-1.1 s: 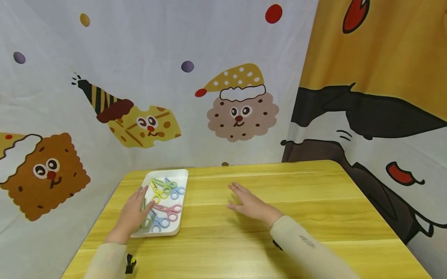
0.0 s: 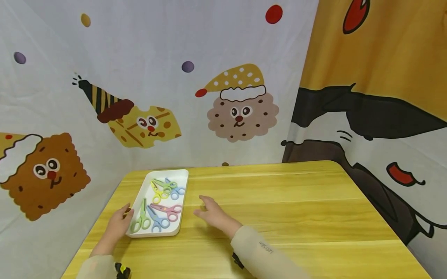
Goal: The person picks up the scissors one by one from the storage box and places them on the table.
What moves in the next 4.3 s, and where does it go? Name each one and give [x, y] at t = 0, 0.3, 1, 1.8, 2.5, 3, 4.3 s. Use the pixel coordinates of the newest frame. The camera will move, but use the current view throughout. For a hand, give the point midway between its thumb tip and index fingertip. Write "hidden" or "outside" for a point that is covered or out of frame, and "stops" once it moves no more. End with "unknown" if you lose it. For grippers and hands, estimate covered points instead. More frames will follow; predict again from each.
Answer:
white storage tray: [159, 202] [159, 202] [159, 202] [159, 202] [162, 202] [167, 204] [184, 204]
left hand: [130, 207] [130, 208] [129, 210] [129, 211] [134, 212] [139, 214] [157, 214]
right hand: [197, 204] [191, 208] [183, 212] [181, 214] [187, 214] [192, 215] [210, 216]

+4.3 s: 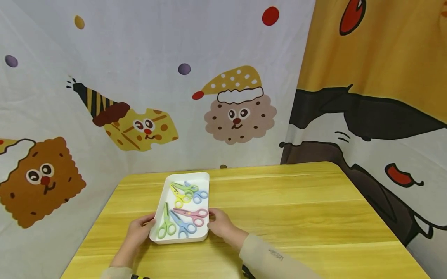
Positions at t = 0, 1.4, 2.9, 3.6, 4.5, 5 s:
white storage tray: [182, 208] [195, 207] [215, 206] [223, 205] [233, 205] [236, 205]
left hand: [155, 219] [169, 218] [189, 216] [197, 216] [207, 215] [211, 215]
right hand: [208, 219] [222, 218] [242, 219] [251, 218] [261, 217] [265, 218]

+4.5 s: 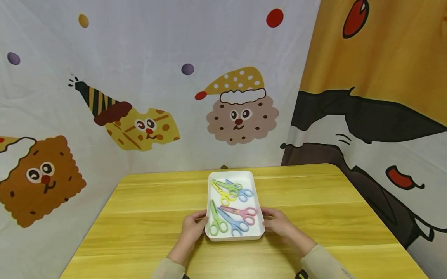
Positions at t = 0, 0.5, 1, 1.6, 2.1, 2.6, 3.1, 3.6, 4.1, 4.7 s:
right hand: [262, 218] [266, 219] [266, 219] [258, 200] [243, 195] [232, 190] [229, 188] [230, 188] [232, 192] [235, 193]

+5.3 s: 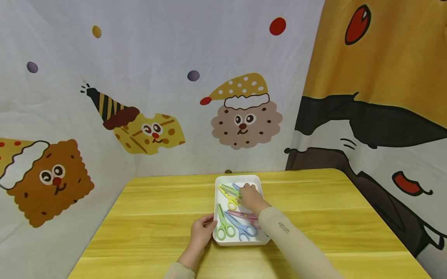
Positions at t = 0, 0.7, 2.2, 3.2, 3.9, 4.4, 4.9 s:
green scissors: [235, 191] [238, 188] [256, 183] [269, 182] [277, 186] [280, 189] [281, 191]
right hand: [239, 199] [242, 194] [260, 188] [274, 188] [280, 190] [284, 194] [285, 197]

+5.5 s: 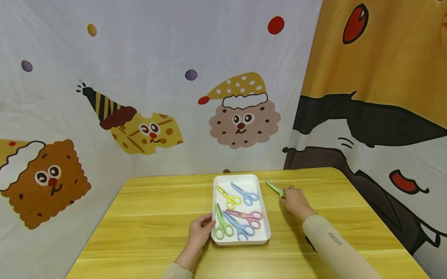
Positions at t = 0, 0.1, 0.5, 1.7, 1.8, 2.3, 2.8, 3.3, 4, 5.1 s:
right hand: [284, 198] [284, 198] [284, 199] [282, 199] [282, 199] [282, 198] [281, 197] [274, 190] [256, 194] [247, 216]

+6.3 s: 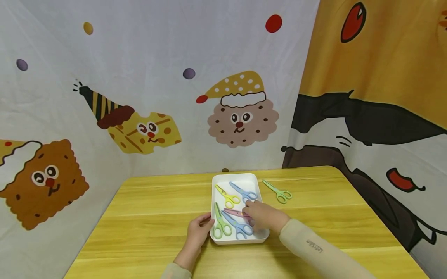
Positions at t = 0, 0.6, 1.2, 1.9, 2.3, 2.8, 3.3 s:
pink scissors: [242, 215] [241, 213] [242, 207] [244, 201] [247, 197] [255, 192] [264, 190]
right hand: [249, 224] [248, 222] [248, 215] [251, 209] [254, 205] [261, 201] [269, 198]

